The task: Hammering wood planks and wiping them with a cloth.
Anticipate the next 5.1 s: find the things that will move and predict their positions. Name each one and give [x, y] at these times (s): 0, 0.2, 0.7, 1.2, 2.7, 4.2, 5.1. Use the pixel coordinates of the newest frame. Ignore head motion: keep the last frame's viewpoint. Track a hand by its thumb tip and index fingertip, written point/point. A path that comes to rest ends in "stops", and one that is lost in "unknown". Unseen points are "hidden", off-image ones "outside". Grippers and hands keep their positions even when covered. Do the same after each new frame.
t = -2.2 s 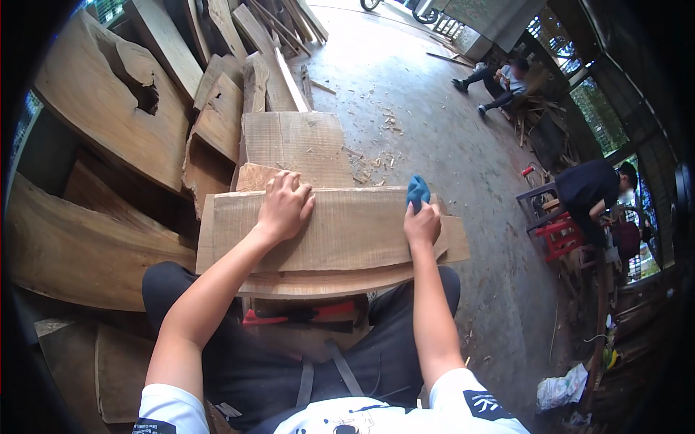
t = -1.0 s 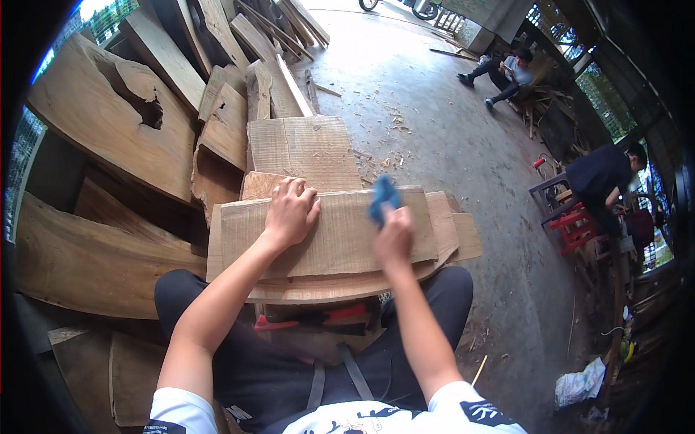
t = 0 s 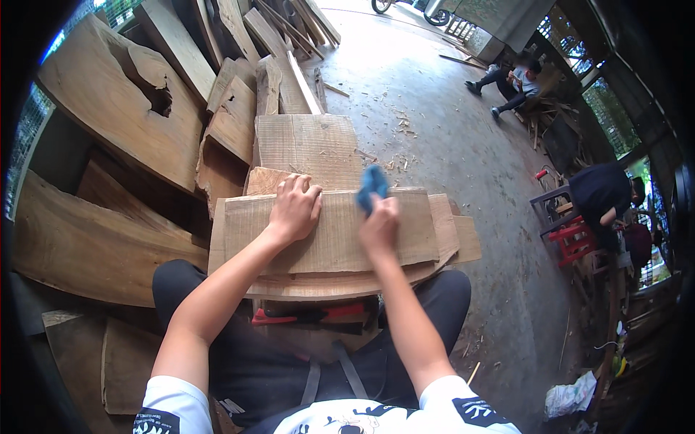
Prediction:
blue cloth: [372, 187] [346, 199] [377, 213] [373, 211] [402, 208] [337, 197] [264, 190]
left hand: [320, 199]/[317, 188] [313, 199]/[315, 186] [314, 199]/[316, 186] [313, 199]/[316, 185] [304, 197]/[309, 163] [318, 197]/[313, 178] [272, 218]/[272, 192]
right hand: [370, 213]/[373, 198] [354, 223]/[352, 205] [381, 240]/[380, 223] [380, 238]/[379, 222] [397, 234]/[402, 223] [332, 218]/[344, 205] [349, 211]/[345, 206]

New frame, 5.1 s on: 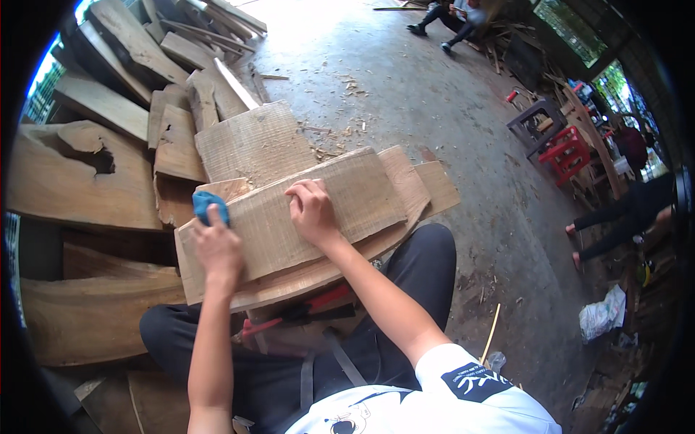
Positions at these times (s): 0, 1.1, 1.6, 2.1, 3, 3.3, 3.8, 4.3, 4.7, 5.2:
blue cloth: [210, 207] [249, 224] [256, 228] [235, 221] [191, 215] [218, 222] [218, 235] [224, 262] stops
left hand: [226, 231]/[217, 206] [265, 259]/[260, 233] [261, 266]/[263, 245] [244, 257]/[246, 240] [207, 239]/[205, 225] [228, 258]/[230, 242] [248, 270]/[238, 237] outside/[522, 433] outside outside
right hand: [296, 197]/[290, 193] [295, 197]/[291, 196] [294, 197]/[291, 197] [295, 197]/[292, 196] [299, 195]/[296, 193] [300, 193]/[297, 191] [297, 206]/[293, 203] [293, 209]/[290, 208] stops

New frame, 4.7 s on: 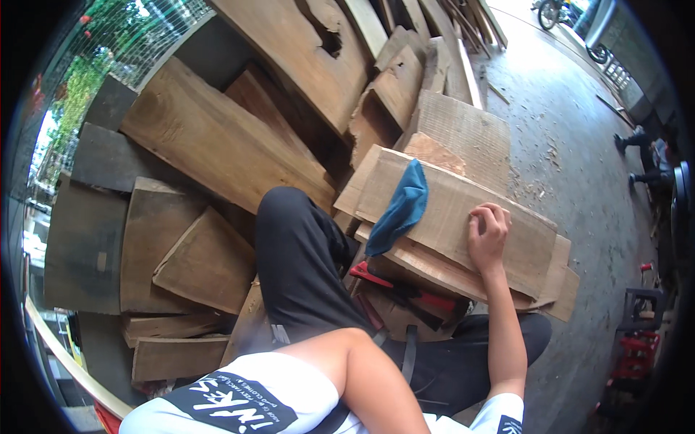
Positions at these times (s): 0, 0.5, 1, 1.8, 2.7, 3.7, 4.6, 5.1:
blue cloth: [402, 207] [402, 207] [402, 207] [402, 207] [402, 207] [457, 218] [510, 231] [523, 238]
left hand: outside outside outside outside [446, 207]/[433, 186] [458, 186]/[460, 167] [468, 182]/[470, 162] [429, 289]/[460, 204]
right hand: [476, 219]/[475, 215] [476, 219]/[476, 216] [477, 219]/[477, 215] [474, 218]/[472, 212] [621, 365]/[629, 359] [462, 217]/[470, 192] [519, 229]/[521, 201] [532, 226]/[538, 207]

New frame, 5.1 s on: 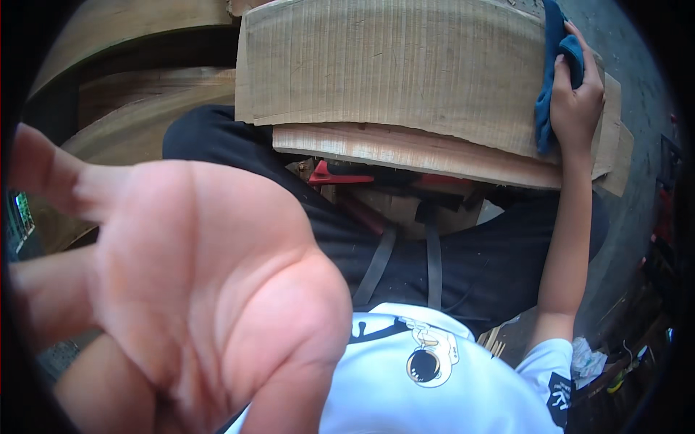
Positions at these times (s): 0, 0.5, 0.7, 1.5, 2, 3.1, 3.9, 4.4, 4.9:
blue cloth: [554, 74] [563, 73] [560, 76] [379, 228] hidden hidden [456, 276] stops
red and black claw hammer: [391, 179] [391, 179] [391, 179] [373, 173] [365, 170] [497, 266] [511, 152] [661, 235] [526, 170]
right hand: [565, 55]/[567, 25] [573, 66]/[573, 32] [571, 62]/[574, 32] [406, 241]/[386, 217] [426, 205]/[425, 191] [406, 275]/[401, 258] [475, 194]/[477, 203] [560, 257]/[564, 253] [481, 217]/[486, 225]

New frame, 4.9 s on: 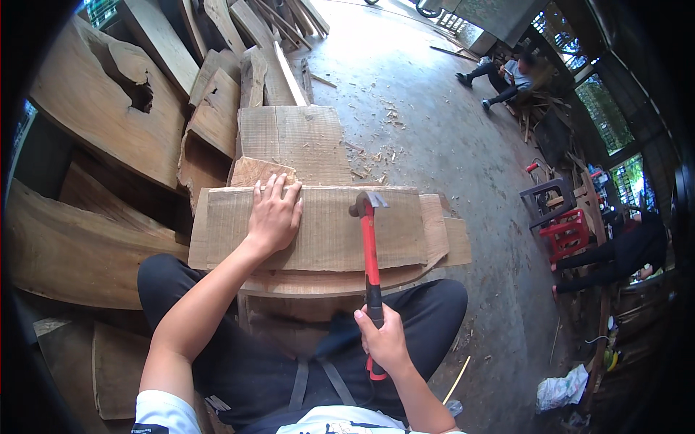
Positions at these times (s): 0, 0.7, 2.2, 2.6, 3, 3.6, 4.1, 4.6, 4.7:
red and black claw hammer: [371, 271] [355, 295] [360, 287] [404, 242] [385, 260] [363, 275] [350, 306] [363, 348] [361, 351]
right hand: [357, 312]/[364, 318] [336, 337]/[343, 338] [342, 333]/[345, 331] [350, 310]/[364, 309] [335, 306]/[348, 305] [342, 318]/[347, 316] [322, 350]/[330, 348] [319, 379]/[334, 379] [317, 381]/[331, 380]

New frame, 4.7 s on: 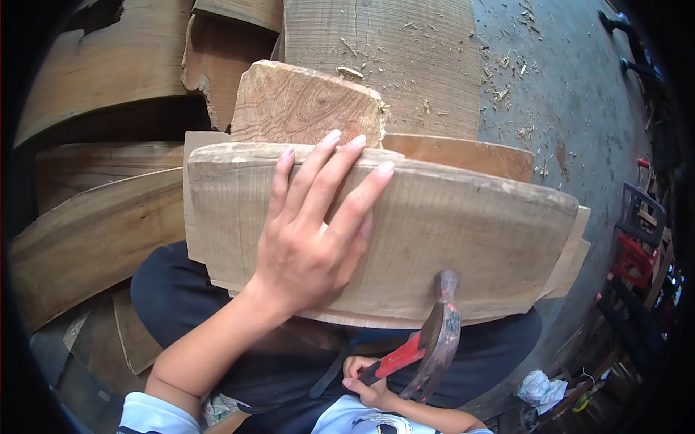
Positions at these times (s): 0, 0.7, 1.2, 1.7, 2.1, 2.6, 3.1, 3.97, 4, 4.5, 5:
red and black claw hammer: [402, 356] [382, 334] [332, 355] [335, 377] [304, 337] [274, 373] [301, 378] [320, 375] [329, 381] [356, 382] [333, 382]
left hand: [357, 218]/[382, 167] [345, 371]/[338, 319] [326, 380]/[351, 367] [343, 403]/[330, 399] [328, 365]/[319, 374] [309, 394]/[301, 401] [329, 397]/[318, 402] [319, 394]/[307, 397] [323, 400]/[311, 402] [338, 397]/[328, 378] [179, 383]/[172, 373]
right hand: [341, 379]/[356, 380] [342, 359]/[350, 348] [420, 310]/[435, 281] [489, 148]/[493, 138] [501, 147]/[500, 138] [505, 148]/[502, 136] [502, 152]/[500, 141] [503, 155]/[502, 142] [502, 155]/[501, 141] [506, 153]/[505, 138] [515, 132]/[516, 117]

